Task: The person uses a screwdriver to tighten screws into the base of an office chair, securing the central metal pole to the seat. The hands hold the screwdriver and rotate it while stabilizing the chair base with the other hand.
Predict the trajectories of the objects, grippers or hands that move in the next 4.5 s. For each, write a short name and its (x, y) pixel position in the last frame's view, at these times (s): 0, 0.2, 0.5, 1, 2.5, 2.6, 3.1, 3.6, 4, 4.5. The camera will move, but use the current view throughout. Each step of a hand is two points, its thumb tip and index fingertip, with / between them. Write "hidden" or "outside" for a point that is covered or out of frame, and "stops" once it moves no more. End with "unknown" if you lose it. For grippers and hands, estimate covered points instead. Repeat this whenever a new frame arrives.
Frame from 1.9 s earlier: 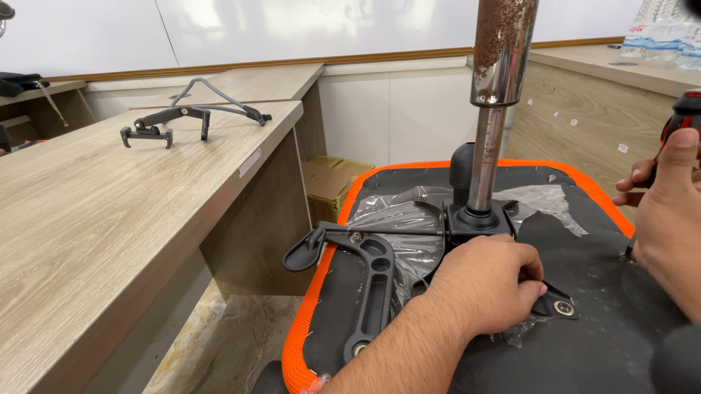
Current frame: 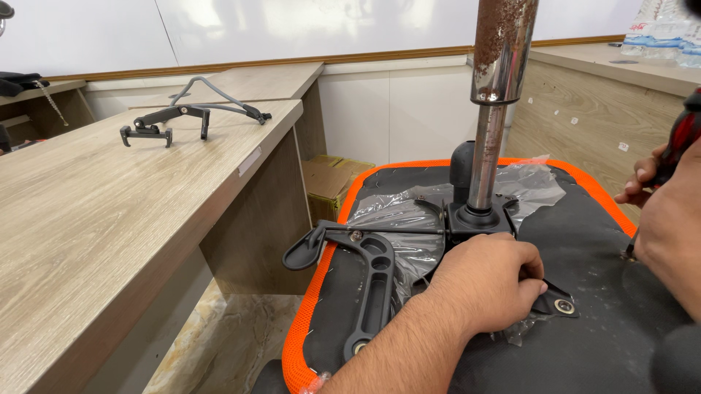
red and black screwdriver: (667, 162) (666, 162) (665, 162) (667, 164) (664, 157) (665, 157) (662, 161) (656, 157) (649, 155) (645, 155)
right hand: (694, 153)/(657, 172) (693, 148)/(653, 170) (699, 141)/(650, 168) (690, 151)/(650, 181) (667, 119)/(648, 142) (670, 123)/(642, 157) (667, 132)/(635, 176) (670, 136)/(632, 168) (683, 136)/(639, 161) (675, 136)/(630, 159)

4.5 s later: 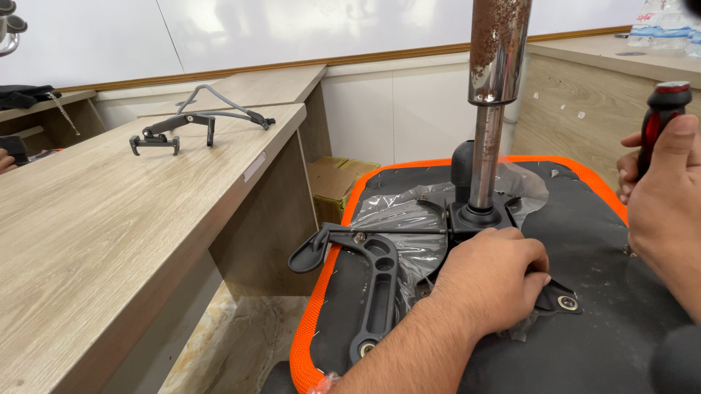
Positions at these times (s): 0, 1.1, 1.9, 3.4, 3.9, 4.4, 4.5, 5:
right hand: (681, 128)/(637, 152) (644, 131)/(640, 149) (658, 130)/(643, 147) (673, 132)/(638, 153) (652, 132)/(636, 153) (660, 126)/(645, 148) (676, 129)/(642, 153) (679, 129)/(640, 153)

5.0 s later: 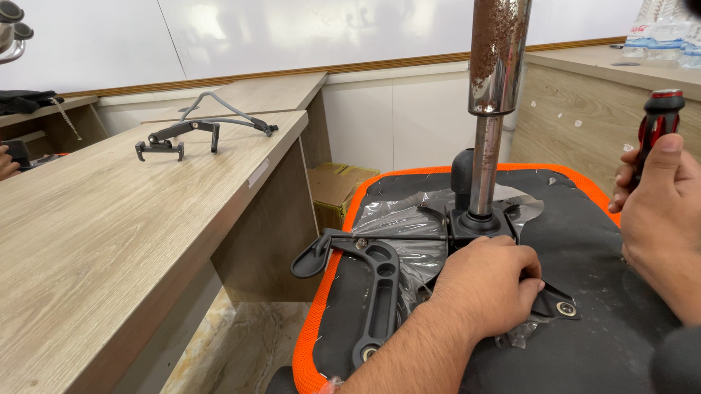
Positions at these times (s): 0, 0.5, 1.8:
right hand: (669, 137)/(633, 161) (657, 135)/(643, 154) (676, 144)/(648, 162)

